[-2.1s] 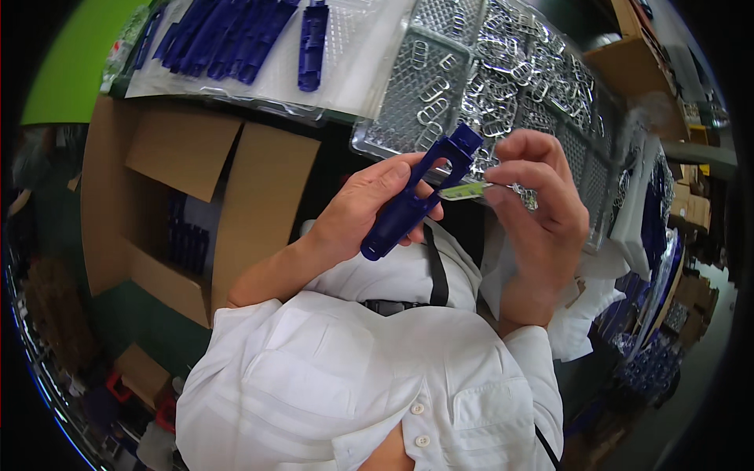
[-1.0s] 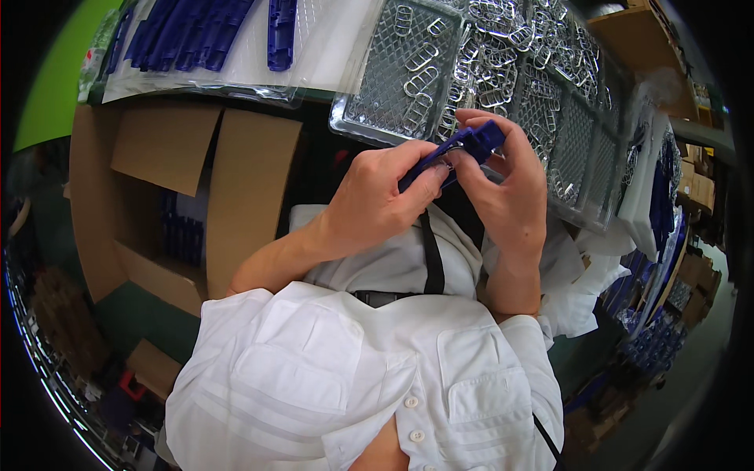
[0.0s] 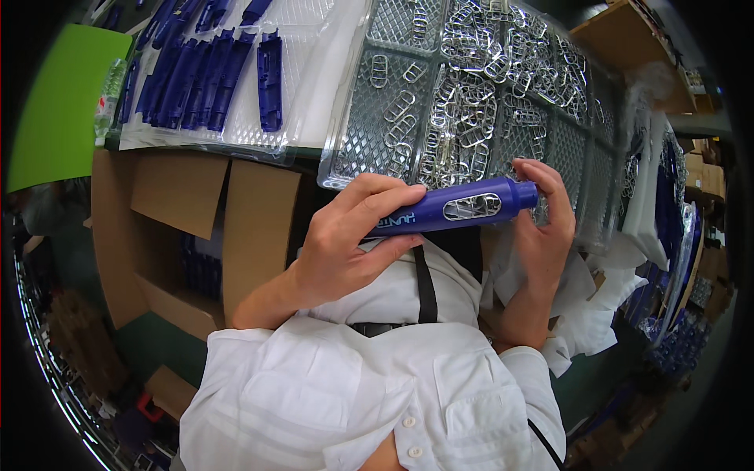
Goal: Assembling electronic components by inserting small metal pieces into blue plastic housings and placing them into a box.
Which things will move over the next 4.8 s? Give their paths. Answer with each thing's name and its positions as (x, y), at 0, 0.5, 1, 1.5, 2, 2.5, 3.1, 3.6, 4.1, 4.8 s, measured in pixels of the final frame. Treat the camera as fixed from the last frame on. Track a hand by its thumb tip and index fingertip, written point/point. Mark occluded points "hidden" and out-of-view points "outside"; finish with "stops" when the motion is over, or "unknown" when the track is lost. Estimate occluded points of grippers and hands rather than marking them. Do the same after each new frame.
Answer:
blue plastic housing: (448, 208) (443, 55) hidden hidden hidden hidden hidden hidden hidden hidden
oval chrome trim piece: (472, 207) (465, 45) hidden hidden hidden hidden hidden hidden hidden hidden
blue plastic housing: hidden hidden hidden hidden hidden hidden (158, 247) (375, 197) (408, 200) (429, 199)
oval chrome trim piece: hidden hidden hidden hidden hidden hidden hidden hidden (535, 171) (428, 206)
left hand: (413, 237)/(422, 187) (414, 86)/(415, 34) (124, 51)/(109, 47) (188, 286)/(170, 280) (222, 294)/(217, 288) (235, 289)/(229, 287) (154, 245)/(152, 215) (355, 207)/(389, 179) (380, 219)/(420, 186) (412, 232)/(431, 193)
right hand: (515, 195)/(527, 164) (524, 192)/(525, 178) (514, 201)/(512, 185) (533, 162)/(521, 134) (549, 148)/(541, 130) (529, 151)/(533, 135) (532, 170)/(530, 161) (508, 160)/(505, 139) (542, 163)/(543, 148) (454, 198)/(460, 186)

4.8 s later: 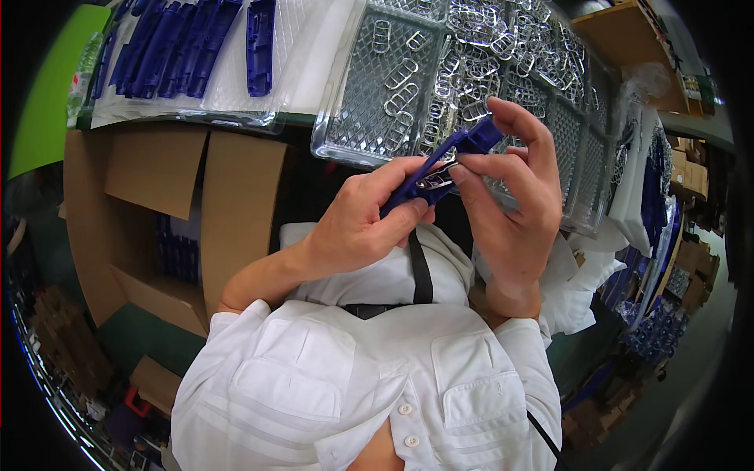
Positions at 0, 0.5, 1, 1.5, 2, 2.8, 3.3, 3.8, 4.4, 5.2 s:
blue plastic housing: (436, 172) (433, 173) (432, 169) (458, 198) (460, 202) (456, 140) (489, 81) (502, 124) (521, 178) (530, 187)
oval chrome trim piece: (437, 179) (432, 173) (434, 173) (454, 186) (478, 202) (473, 135) (502, 85) (512, 127) (534, 185) (547, 185)
left hand: (415, 206)/(435, 166) (414, 202)/(434, 172) (425, 178)/(425, 191) (432, 228)/(444, 180) (431, 231)/(452, 173) (432, 166)/(446, 104) (455, 116)/(475, 52) (466, 159)/(491, 97) (504, 200)/(509, 166) (518, 195)/(513, 194)
right hand: (464, 171)/(474, 159) (458, 153)/(491, 125) (445, 159)/(465, 138) (481, 180)/(514, 156) (491, 184)/(518, 163) (489, 143)/(507, 106) (510, 143)/(525, 115) (510, 141)/(514, 99) (534, 191)/(541, 140) (538, 185)/(548, 148)

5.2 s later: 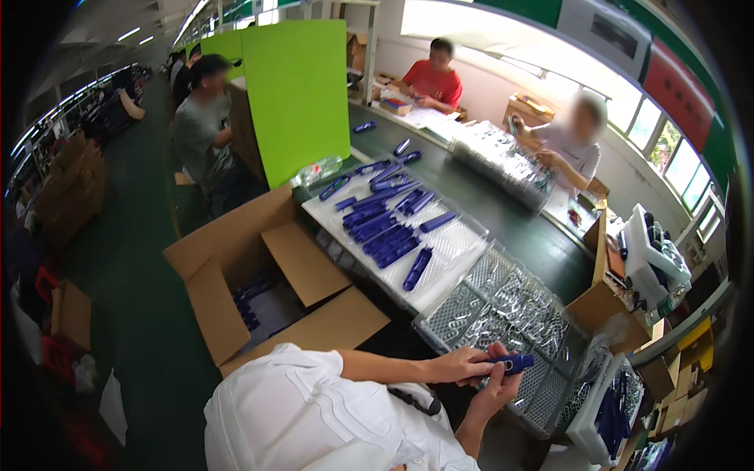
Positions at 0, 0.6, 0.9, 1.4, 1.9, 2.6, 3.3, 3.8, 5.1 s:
blue plastic housing: (500, 366) (469, 357) (459, 353) (452, 358) (454, 375) (451, 386) (445, 399) (433, 396) (496, 202)
oval chrome trim piece: (508, 366) hidden hidden hidden (507, 357) (498, 357) (498, 360) (486, 359) hidden
left hand: (493, 366)/(492, 373) (496, 368)/(498, 372) (494, 363)/(494, 368) (482, 360)/(478, 368) (498, 359)/(497, 368) (491, 357)/(488, 367) (492, 338)/(496, 341) (486, 339)/(489, 341) (261, 328)/(253, 320)
right hand: (502, 361)/(512, 351) (507, 364)/(511, 352) (504, 362)/(510, 349) (494, 358)/(501, 351) (509, 359)/(512, 345) (511, 358)/(507, 343) (511, 359)/(496, 347) (498, 356)/(483, 345) (514, 362)/(518, 347)

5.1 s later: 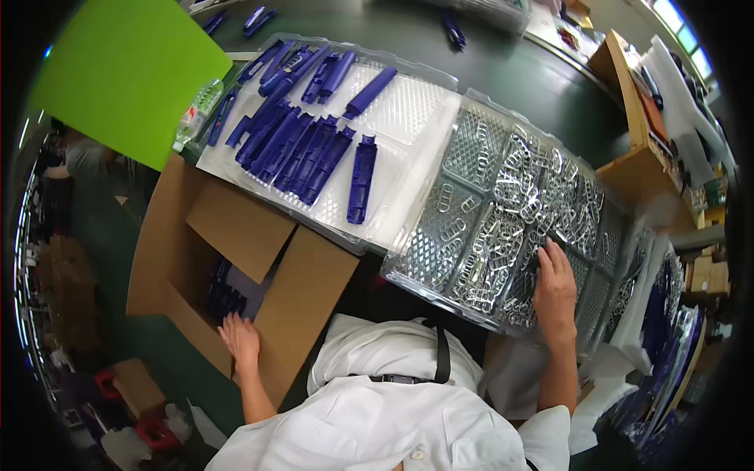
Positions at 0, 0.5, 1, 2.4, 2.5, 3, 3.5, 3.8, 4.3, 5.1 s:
blue plastic housing: hidden hidden hidden (428, 298) (473, 313) (494, 326) (477, 324) (482, 326) (479, 322) (490, 328)
oval chrome trim piece: hidden hidden (554, 278) (552, 322) (531, 343) (496, 326) (481, 322) (482, 325) (475, 320) (501, 326)
left hand: (243, 317)/(233, 312) (209, 336)/(199, 332) (224, 262)/(217, 254) (402, 296)/(428, 300) (451, 313)/(469, 309) (467, 333)/(484, 319) (458, 333)/(475, 320) (459, 336)/(475, 322) (471, 323)/(469, 332) (464, 343)/(484, 302)
right hand: (544, 270)/(545, 249) (550, 256)/(551, 235) (553, 269)/(551, 263) (564, 315)/(570, 305) (547, 334)/(557, 324) (514, 323)/(519, 317) (500, 313)/(505, 311) (503, 313)/(517, 303) (484, 316)/(498, 305) (509, 320)/(527, 295)

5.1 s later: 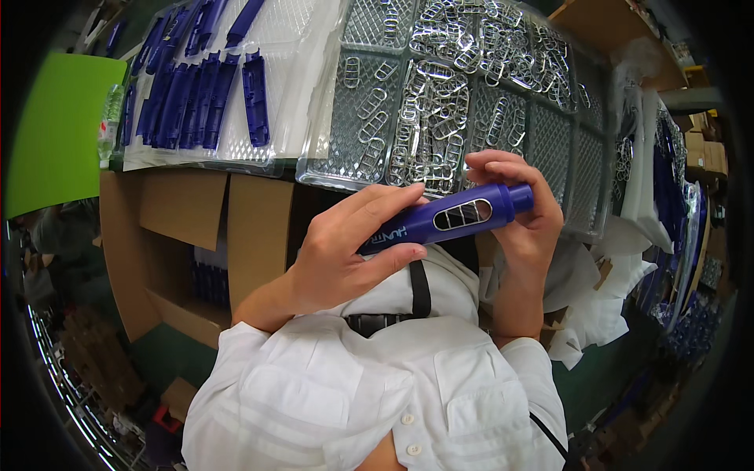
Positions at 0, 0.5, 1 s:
blue plastic housing: (445, 219) (414, 23) outside
oval chrome trim piece: (463, 214) (429, 16) hidden
left hand: (419, 249)/(425, 185) (396, 50)/(387, 12) (138, 23)/(138, 3)
right hand: (475, 203)/(488, 163) (511, 171)/(520, 138) (546, 156)/(552, 133)

